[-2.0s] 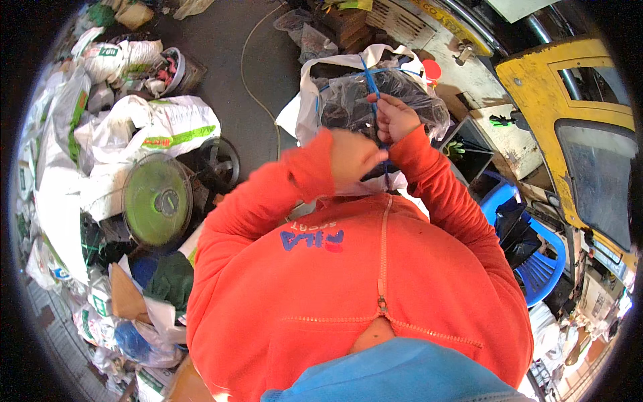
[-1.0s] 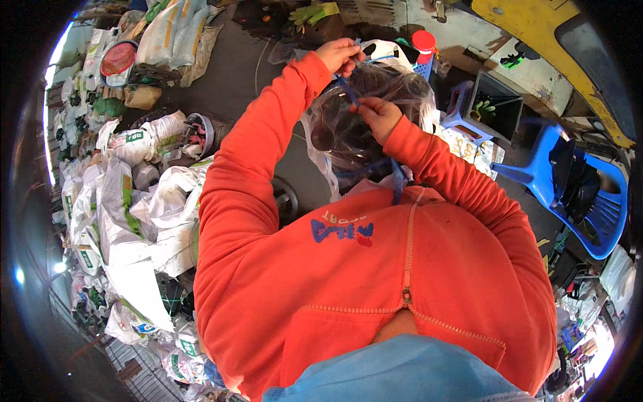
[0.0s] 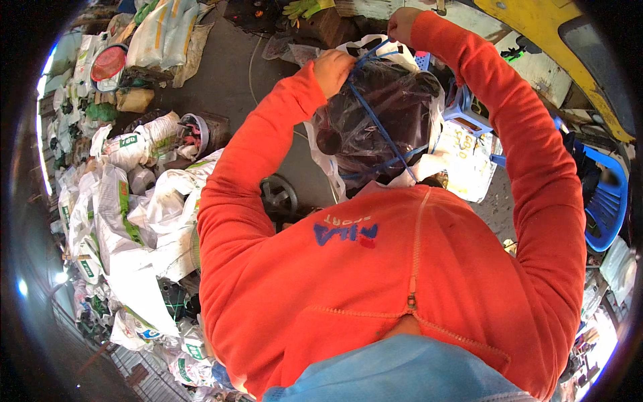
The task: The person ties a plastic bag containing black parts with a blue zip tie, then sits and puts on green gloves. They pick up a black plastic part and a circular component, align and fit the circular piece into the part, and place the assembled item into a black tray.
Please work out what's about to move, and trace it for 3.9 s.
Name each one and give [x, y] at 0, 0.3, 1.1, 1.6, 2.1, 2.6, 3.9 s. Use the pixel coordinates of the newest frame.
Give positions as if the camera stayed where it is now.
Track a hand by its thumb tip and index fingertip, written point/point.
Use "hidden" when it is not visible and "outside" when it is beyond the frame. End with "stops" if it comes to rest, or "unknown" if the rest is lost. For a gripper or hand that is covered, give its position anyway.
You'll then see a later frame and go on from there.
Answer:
blue plastic tie string: [357, 88] [358, 92] [354, 96] [352, 91] [350, 91] [370, 111] [358, 104]
left hand: [346, 69]/[352, 61] [344, 67]/[350, 59] [346, 62]/[349, 57] [361, 59]/[353, 61] [363, 52]/[362, 47] [357, 93]/[360, 90] [353, 114]/[351, 109]
right hand: [392, 36]/[395, 39] [363, 26]/[371, 29] [371, 125]/[368, 116] [367, 124]/[365, 117] [360, 128]/[360, 122] [388, 124]/[383, 117] [360, 92]/[352, 105]

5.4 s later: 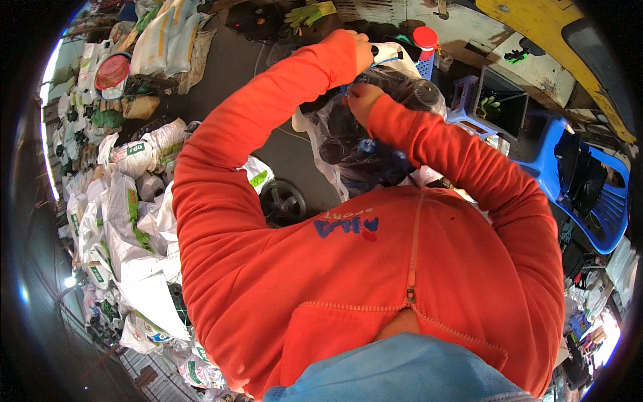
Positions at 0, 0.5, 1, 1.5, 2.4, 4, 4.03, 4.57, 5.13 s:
blue plastic tie string: [347, 90] [352, 94] [357, 102] [353, 97] [348, 88] [363, 106] [362, 106] [351, 98] [350, 93]
left hand: [354, 65]/[355, 60] [354, 66]/[356, 63] [348, 73]/[351, 68] [349, 69]/[351, 63] [340, 69]/[350, 63] [353, 74]/[353, 75] [353, 73]/[352, 74] [345, 76]/[342, 75] [347, 74]/[352, 77]
right hand: [344, 100]/[344, 104] [375, 69]/[371, 67] [353, 55]/[353, 51] [353, 53]/[354, 49] [356, 70]/[366, 63] [366, 61]/[378, 63] [366, 63]/[377, 64] [371, 70]/[375, 70] [346, 61]/[341, 63]

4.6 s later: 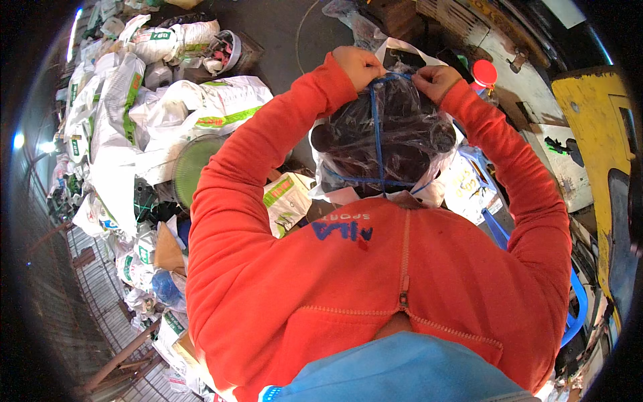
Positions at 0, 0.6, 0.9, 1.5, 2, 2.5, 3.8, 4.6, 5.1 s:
right hand: [411, 80]/[415, 81] [391, 59]/[386, 58] [389, 55]/[387, 56] [390, 60]/[390, 52] [400, 68]/[396, 58] [388, 64]/[388, 64] [397, 72]/[396, 64] [414, 71]/[414, 82] [423, 84]/[423, 89]

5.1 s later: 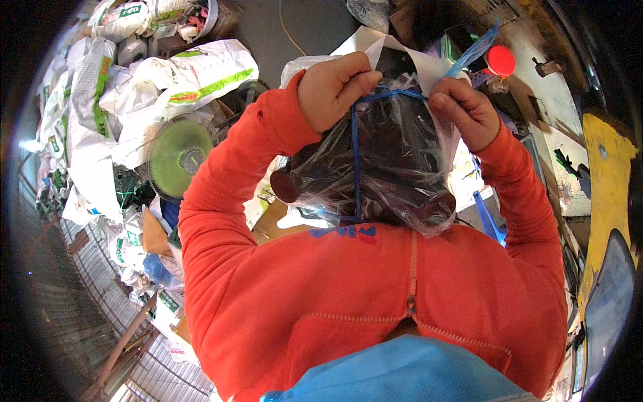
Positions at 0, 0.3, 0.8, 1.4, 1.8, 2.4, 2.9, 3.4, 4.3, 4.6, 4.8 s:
blue plastic tie string: [364, 100] [356, 165] [356, 158] [354, 116] [356, 183] [360, 128] [360, 114] [376, 88] [374, 83] [381, 82] [400, 88]
left hand: [377, 85]/[370, 80] [384, 82]/[382, 67] [363, 86]/[363, 72] [375, 86]/[378, 85] [377, 70]/[364, 64] [376, 72]/[382, 83] [377, 86]/[376, 81] [357, 78]/[364, 87] [369, 83]/[377, 70] [364, 92]/[367, 83] [380, 88]/[381, 93]
right hand: [432, 100]/[431, 103] [408, 88]/[419, 73] [411, 77]/[413, 78] [385, 63]/[375, 56] [376, 53]/[380, 47] [409, 64]/[405, 43] [404, 83]/[402, 76] [423, 100]/[421, 91] [414, 104]/[425, 101] stops

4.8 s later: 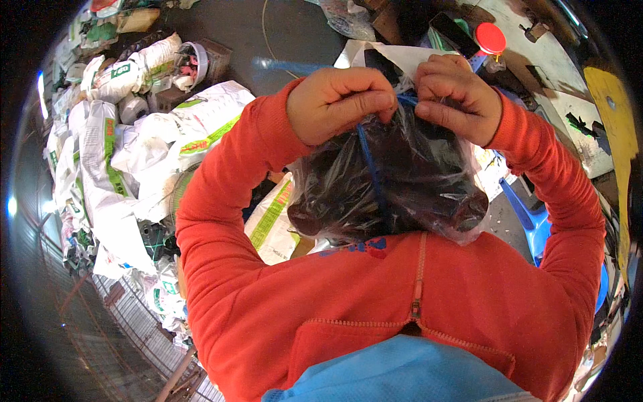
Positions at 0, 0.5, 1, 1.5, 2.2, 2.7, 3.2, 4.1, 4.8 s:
white sack with plastic bag of black parts: [388, 166] [388, 166] [388, 166] [388, 166] [394, 142] [396, 144] [405, 140] [380, 90] [382, 89]
blue plastic tie string: [402, 100] [374, 100] [399, 102] [402, 105] [378, 75] [396, 77] [461, 127] [367, 66] [423, 100]
left hand: [381, 107]/[384, 112] [339, 116]/[348, 87] [377, 91]/[378, 111] [378, 114]/[376, 118] [294, 137]/[304, 122] [310, 212]/[326, 185] [298, 198]/[315, 183] [255, 162]/[246, 153] [451, 141]/[391, 108]
right hand: [420, 110]/[431, 103] [422, 102]/[440, 101] [424, 105]/[434, 101] [439, 113]/[447, 106] [480, 131]/[473, 107] [491, 43]/[460, 34] [488, 17]/[463, 16] [507, 51]/[482, 44] [494, 293]/[492, 290]

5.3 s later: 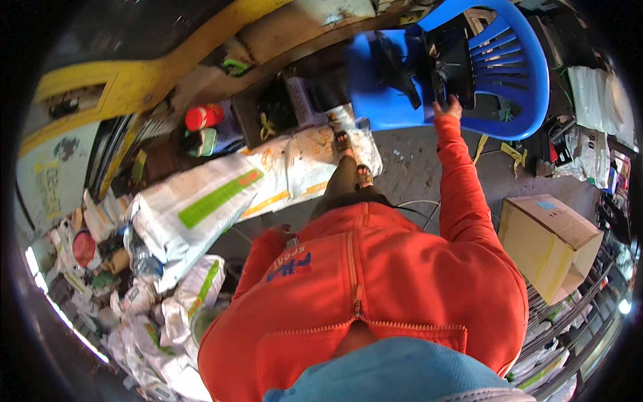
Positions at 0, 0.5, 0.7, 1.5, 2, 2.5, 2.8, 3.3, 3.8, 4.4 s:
black plastic part: [394, 68] [387, 61] [386, 65] [308, 173] [310, 165] stops
black plastic part: [442, 75] [456, 58] [443, 52] [320, 155] [321, 146] stops
black plastic part: hidden [428, 70] [428, 70] [428, 70] [424, 70] [331, 169] [307, 194] [303, 184] stops
blue plastic chair: [452, 72] [452, 72] [452, 72] [452, 72] [452, 72] [452, 72] [452, 72] [441, 73] [426, 58] [365, 110]
left hand: [297, 229]/[289, 219] [417, 93]/[396, 83] [403, 91]/[388, 82] [327, 178]/[316, 175] [355, 206]/[352, 203] [351, 172]/[348, 178] [308, 200]/[306, 203] [331, 186]/[325, 186] [381, 232]/[383, 229] [338, 116]/[339, 113]
right hand: [433, 104]/[450, 95] [460, 78]/[472, 78] [462, 79]/[466, 77] [337, 158]/[337, 153] [429, 78]/[447, 70] [373, 175]/[360, 171] [378, 155]/[365, 146] [402, 131]/[393, 103] [395, 111]/[390, 103] [339, 101]/[340, 101]

